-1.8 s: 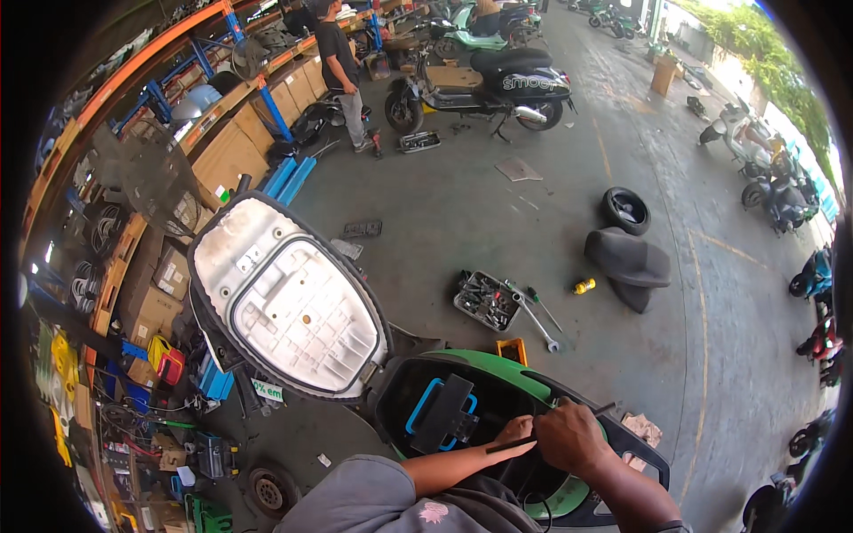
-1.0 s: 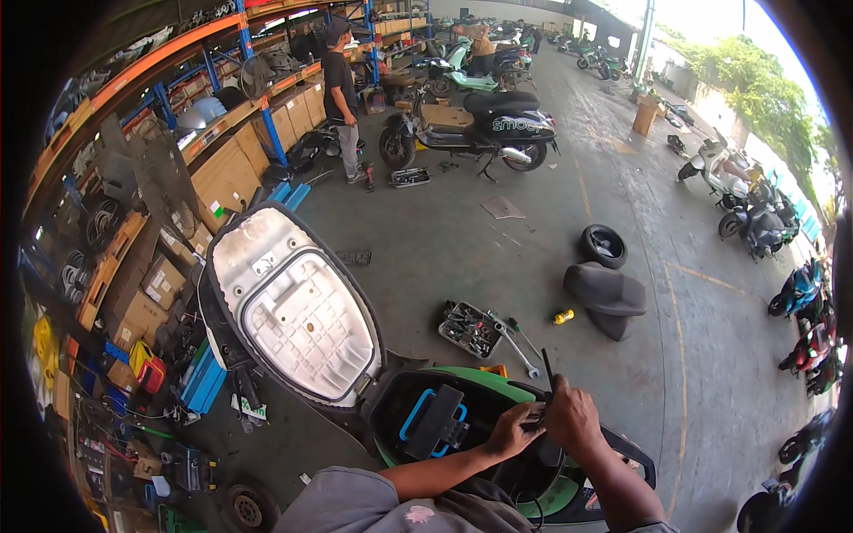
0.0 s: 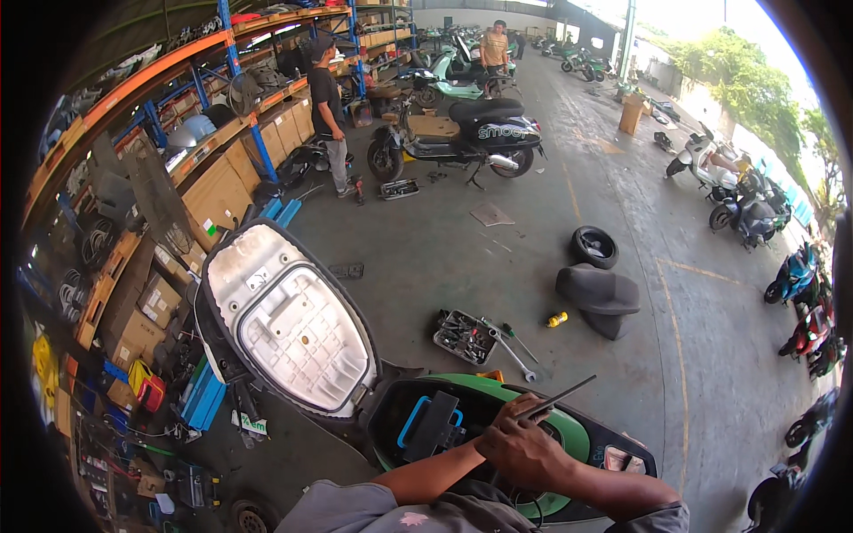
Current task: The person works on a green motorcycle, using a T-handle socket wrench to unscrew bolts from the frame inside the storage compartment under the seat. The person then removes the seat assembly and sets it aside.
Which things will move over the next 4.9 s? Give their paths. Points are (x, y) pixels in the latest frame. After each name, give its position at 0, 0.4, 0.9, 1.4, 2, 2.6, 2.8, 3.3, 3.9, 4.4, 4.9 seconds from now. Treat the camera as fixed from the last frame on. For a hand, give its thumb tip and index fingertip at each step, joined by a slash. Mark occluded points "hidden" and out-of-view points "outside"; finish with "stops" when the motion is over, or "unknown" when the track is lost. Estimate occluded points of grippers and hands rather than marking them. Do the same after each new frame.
black T-handle socket wrench: (533, 412) (532, 399) (537, 401) (529, 414) (543, 412) (547, 406) (544, 411) (551, 412) (544, 413) (535, 401) (532, 411)
left hand: (546, 417)/(549, 408) (537, 416)/(537, 408) (540, 411)/(540, 401) (536, 420)/(538, 413) (533, 435)/(541, 421) (543, 410)/(542, 403) (541, 413)/(544, 408) (544, 418)/(548, 413) (543, 421)/(549, 413) (540, 420)/(540, 410) (532, 421)/(533, 415)
right hand: (510, 455)/(510, 447) (520, 375)/(518, 366) (555, 452)/(553, 427) (547, 366)/(555, 370) (510, 437)/(513, 427) (552, 465)/(555, 455) (528, 454)/(520, 442) (561, 413)/(558, 399) (545, 416)/(548, 393) (549, 416)/(536, 394) (540, 414)/(535, 403)

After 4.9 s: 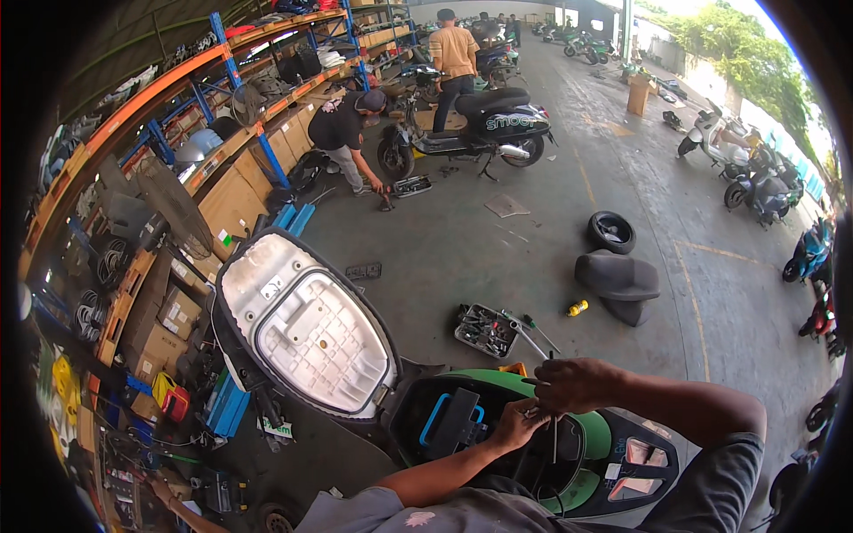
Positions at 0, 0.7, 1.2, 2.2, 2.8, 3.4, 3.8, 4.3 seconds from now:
black T-handle socket wrench: (549, 406) (543, 414) (559, 410) (560, 407) (561, 402) (492, 468) (290, 489) (245, 489)
small dark bolt: hidden (449, 464) (425, 449) hidden (390, 443) hidden hidden hidden
left hand: (550, 416)/(551, 410) (461, 463)/(460, 459) (429, 452)/(427, 450) (434, 457)/(427, 444) (394, 444)/(390, 442) (368, 513)/(362, 511) (338, 494)/(315, 466) (267, 503)/(268, 507)
right hand: (557, 409)/(551, 398) (558, 411)/(572, 399) (564, 394)/(587, 405) (572, 384)/(578, 397) (582, 367)/(577, 377) (496, 454)/(493, 443) (294, 506)/(300, 494) (240, 497)/(244, 482)

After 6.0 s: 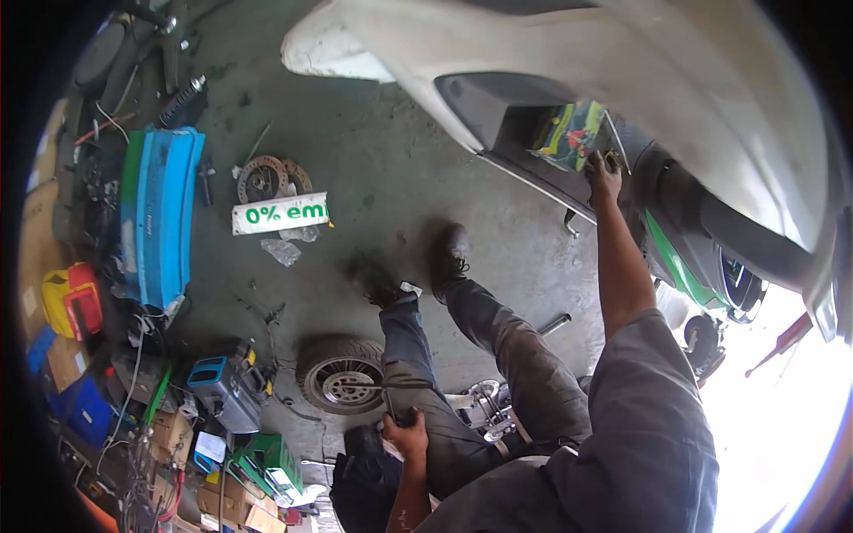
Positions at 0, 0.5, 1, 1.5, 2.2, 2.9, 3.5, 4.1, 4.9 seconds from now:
black T-handle socket wrench: (384, 397) (363, 365) (267, 328) (656, 323) (741, 374) (774, 262) (780, 185) (765, 140) (698, 155)
left hand: (416, 409)/(389, 412) (379, 376)/(349, 367) (273, 364)/(239, 354) (655, 335)/(645, 325) (742, 370)/(743, 369) (783, 293)/(781, 294) (772, 339)/(766, 331) (779, 306)/(771, 297) (695, 156)/(700, 154)
right hand: (597, 154)/(597, 154) (549, 392)/(550, 375) (536, 433)/(532, 429) (594, 413)/(588, 411) (688, 380)/(687, 378) (771, 275)/(768, 277) (776, 193)/(777, 199) (769, 152)/(766, 150) (686, 117)/(682, 117)

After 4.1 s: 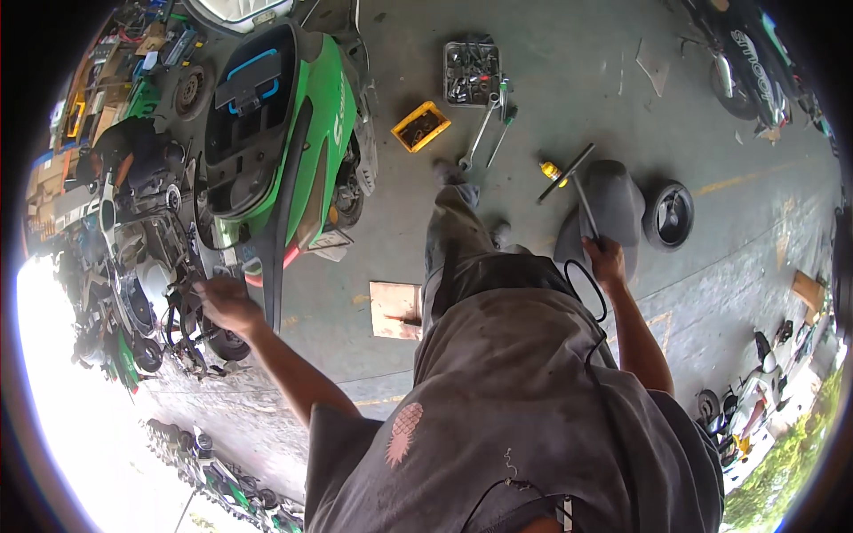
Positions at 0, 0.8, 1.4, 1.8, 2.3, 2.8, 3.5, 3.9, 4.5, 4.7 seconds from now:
black T-handle socket wrench: (586, 211) (456, 178) (489, 179) (462, 179) (459, 181) (471, 179) (472, 175) (468, 176) stops
small dark bolt: hidden (473, 186) (475, 176) (475, 172) (473, 171) (484, 174) (486, 170) (481, 171) stops
left hand: (202, 282)/(234, 287) (451, 177)/(460, 178) (496, 175)/(496, 179) (469, 169)/(472, 175) (465, 172)/(470, 175) (479, 171)/(481, 174) (479, 169)/(482, 173) (476, 167)/(479, 172) (472, 168)/(477, 172) (468, 168)/(473, 172)
right hand: (584, 239)/(590, 248) (494, 147)/(491, 147) (487, 110)/(491, 106) (470, 154)/(469, 153) (450, 157)/(450, 159) (431, 142)/(425, 141) (429, 140)/(428, 138) (425, 129)/(429, 127) stops

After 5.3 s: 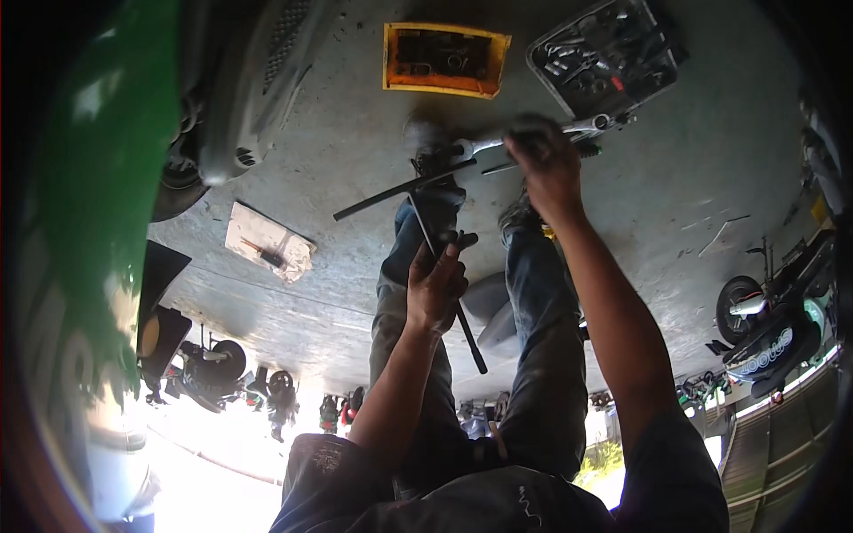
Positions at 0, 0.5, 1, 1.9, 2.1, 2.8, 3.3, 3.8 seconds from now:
black T-handle socket wrench: (431, 244) outside outside (157, 528) (112, 501) hidden hidden hidden
small dark bolt: (465, 240) outside outside outside (118, 511) hidden hidden hidden
left hand: (448, 244)/(451, 234) outside outside outside/(155, 529) (118, 510)/(111, 504) unknown
right hand: (505, 135)/(508, 133) outside outside outside unknown

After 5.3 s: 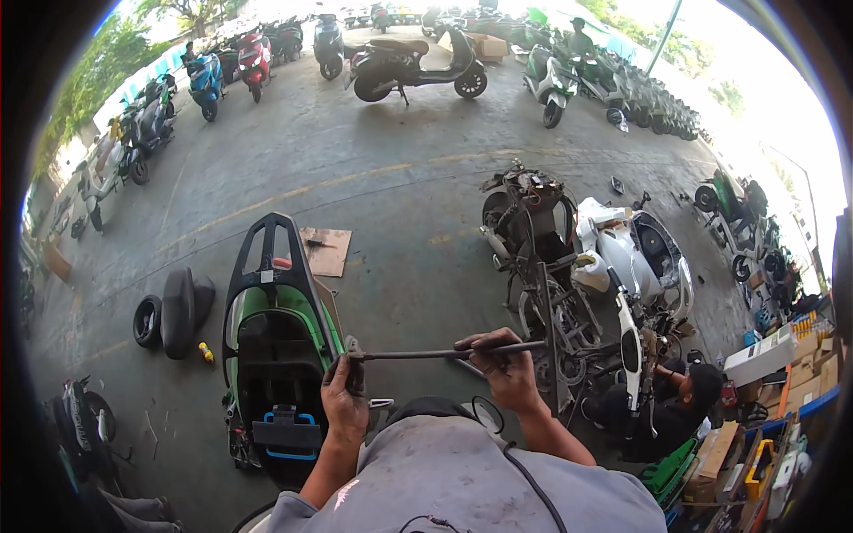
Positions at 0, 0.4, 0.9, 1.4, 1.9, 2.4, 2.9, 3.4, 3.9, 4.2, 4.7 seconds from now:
black T-handle socket wrench: (467, 353) (402, 316) (357, 329) (317, 387) (321, 447) (321, 444) (286, 498) (265, 489) (258, 498) (257, 486) (261, 502)
small dark bolt: (355, 354) (318, 372) (354, 411) (328, 461) hidden hidden hidden hidden hidden hidden hidden
left hand: (343, 360)/(345, 354) (311, 376)/(313, 370) (349, 415)/(349, 411) (327, 464)/(327, 461) (312, 467)/(316, 463) (307, 461)/(317, 456) (299, 463)/(302, 452) (283, 479)/(288, 476) (273, 480)/(275, 481) (271, 483)/(269, 482) (260, 487)/(261, 485)
right hand: (477, 354)/(483, 345) (392, 311)/(391, 300) (345, 337)/(330, 326) (308, 410)/(295, 406) (300, 462)/(300, 460) (297, 464)/(296, 461) (275, 492)/(278, 490) (268, 502)/(267, 496) (266, 470)/(247, 463) (251, 491)/(245, 486) (244, 486)/(237, 481)

